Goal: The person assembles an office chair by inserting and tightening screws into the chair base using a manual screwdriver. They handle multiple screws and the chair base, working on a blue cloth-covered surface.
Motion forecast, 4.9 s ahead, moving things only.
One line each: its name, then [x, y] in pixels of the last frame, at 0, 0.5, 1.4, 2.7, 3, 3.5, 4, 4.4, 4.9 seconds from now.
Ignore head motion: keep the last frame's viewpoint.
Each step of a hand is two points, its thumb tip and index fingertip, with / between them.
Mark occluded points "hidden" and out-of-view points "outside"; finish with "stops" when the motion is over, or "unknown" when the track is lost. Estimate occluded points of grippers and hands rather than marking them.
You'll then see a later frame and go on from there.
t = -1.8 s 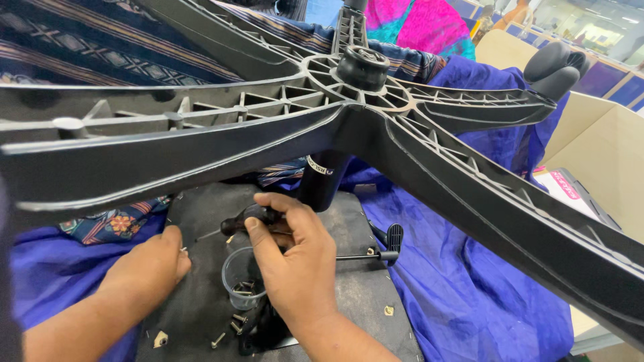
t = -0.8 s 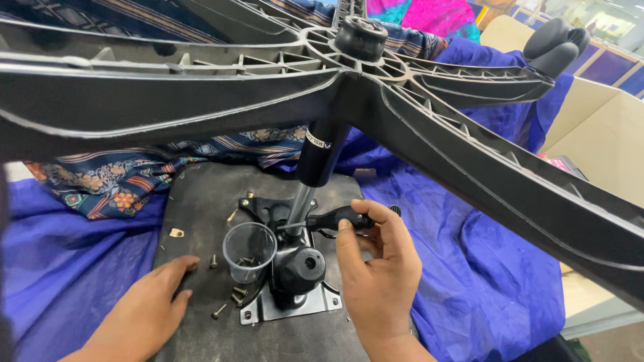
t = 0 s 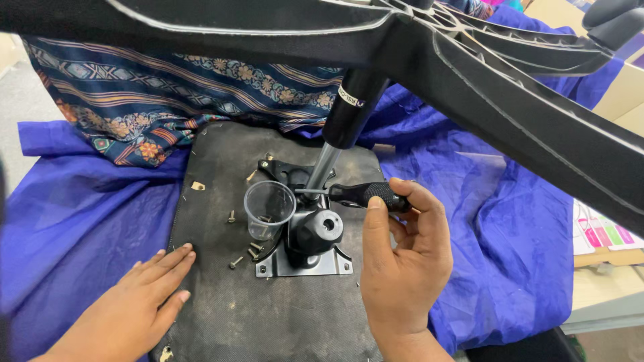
black-handled screwdriver: [356, 194] [354, 197] [288, 231] [292, 263] [353, 270] [429, 274] [433, 270] [445, 288] [468, 302]
left hand: [176, 301]/[187, 255] [180, 317]/[189, 267] [176, 353]/[189, 324] [197, 336]/[187, 310] [249, 333]/[251, 309] [343, 309]/[355, 266] [359, 306]/[361, 292] [373, 316]/[373, 303] [403, 328]/[398, 317]
right hand: [374, 206]/[393, 185] [370, 208]/[391, 187] [302, 238]/[328, 210] [297, 266]/[333, 237] [343, 271]/[375, 244] [420, 273]/[447, 242] [433, 271]/[451, 236] [445, 292]/[454, 256] [470, 306]/[468, 270]

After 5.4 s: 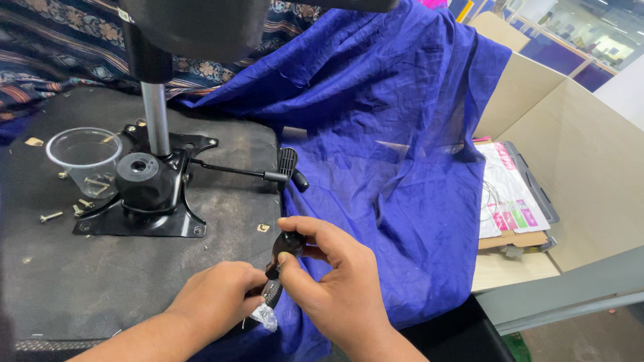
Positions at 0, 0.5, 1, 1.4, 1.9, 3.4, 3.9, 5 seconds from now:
black-handled screwdriver: [285, 250] [291, 251] [294, 248] [295, 254] [299, 248] [302, 256] [302, 259] [296, 266]
left hand: [260, 301]/[262, 290] [264, 298]/[267, 285] [262, 296]/[261, 287] [264, 296]/[264, 288] [263, 299]/[261, 287] [255, 311]/[268, 289] outside/[260, 293] outside/[225, 306]
right hand: [284, 257]/[283, 222] [287, 255]/[290, 221] [297, 247]/[296, 220] [293, 248]/[295, 226] [306, 248]/[300, 222] [305, 262]/[301, 238] [307, 260]/[302, 240] [297, 267]/[290, 245]

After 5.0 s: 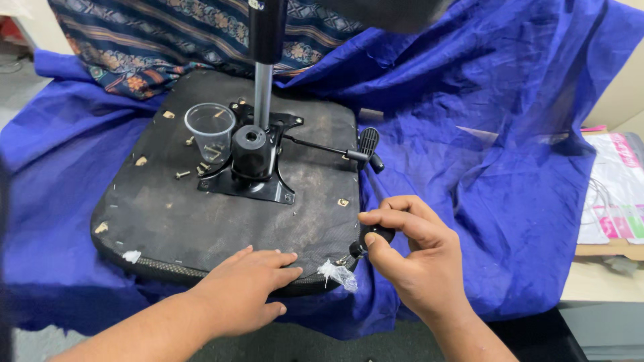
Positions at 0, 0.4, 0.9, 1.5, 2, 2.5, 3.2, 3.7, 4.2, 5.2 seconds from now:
black-handled screwdriver: [369, 239] [373, 236] [369, 233] [365, 222] [368, 218] [369, 216] [367, 219] [368, 215] [368, 218] [378, 219]
left hand: [278, 312]/[298, 269] [309, 317]/[318, 258] [317, 310]/[324, 256] [316, 301]/[330, 250] [319, 296]/[333, 256] [316, 296]/[332, 260] [309, 300]/[335, 264] [307, 304]/[334, 269] [305, 309]/[334, 270] [294, 303]/[331, 268]
right hand: [370, 241]/[364, 219] [376, 241]/[366, 224] [373, 237]/[364, 226] [386, 224]/[368, 200] [381, 217]/[374, 192] [377, 209]/[375, 184] [378, 215]/[377, 198] [378, 211]/[377, 192] [373, 215]/[376, 192] [391, 221]/[384, 194]

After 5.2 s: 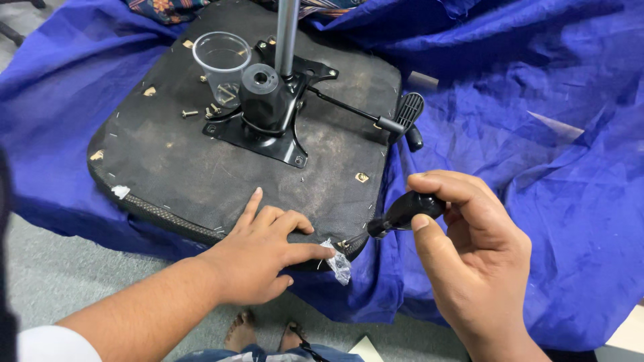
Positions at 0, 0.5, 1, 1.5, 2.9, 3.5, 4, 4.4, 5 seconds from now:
black-handled screwdriver: [401, 212] [398, 219] [389, 225] [385, 230] [396, 221] [397, 231] [390, 227] [389, 229] [372, 196]
right hand: [418, 217]/[417, 181] [421, 225]/[430, 187] [395, 231]/[420, 196] [399, 226]/[419, 203] [414, 235]/[431, 198] [415, 238]/[434, 215] [420, 239]/[432, 213] [405, 237]/[430, 210] [365, 204]/[391, 167]

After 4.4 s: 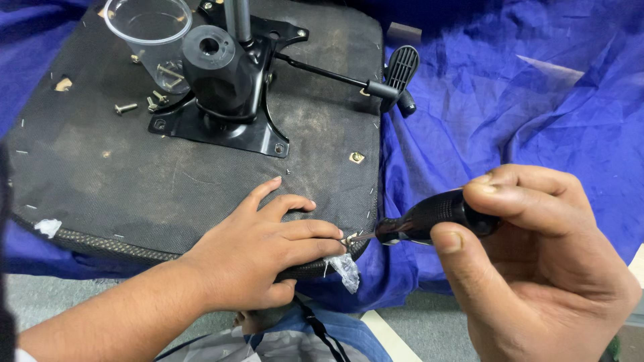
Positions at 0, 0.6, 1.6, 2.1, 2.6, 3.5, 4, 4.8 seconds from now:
black-handled screwdriver: [423, 220] [402, 185] [381, 162] [380, 169] [384, 168] [390, 167] [398, 171] [412, 183]
left hand: [293, 289]/[343, 248] [288, 288]/[343, 247] [291, 288]/[343, 246] [290, 286]/[339, 245] [341, 243]/[339, 203] [337, 247]/[341, 228] [336, 251]/[340, 232] [337, 247]/[337, 226]
right hand: [444, 228]/[476, 191] [393, 197]/[425, 144] [355, 153]/[373, 127] [346, 162]/[358, 143] [363, 164]/[364, 128] [360, 158]/[369, 136] [381, 174]/[381, 151] [381, 186]/[395, 155]

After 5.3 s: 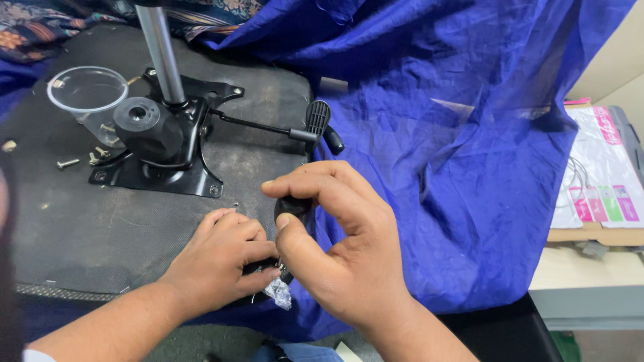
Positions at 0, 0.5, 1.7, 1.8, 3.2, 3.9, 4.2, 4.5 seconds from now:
black-handled screwdriver: [292, 213] [296, 218] [301, 216] [305, 205] stops
left hand: [275, 279]/[277, 257] [274, 280]/[268, 260] [274, 283]/[264, 243] [272, 279]/[268, 235] [273, 279]/[274, 242] [283, 276]/[282, 241] [283, 277]/[277, 241] [281, 279]/[276, 229]
right hand: [289, 221]/[276, 190] [294, 234]/[280, 199] [289, 232]/[277, 201] [307, 222]/[286, 183] [314, 205]/[291, 178] [288, 221]/[277, 186] [315, 209]/[283, 170] [295, 215]/[287, 185]

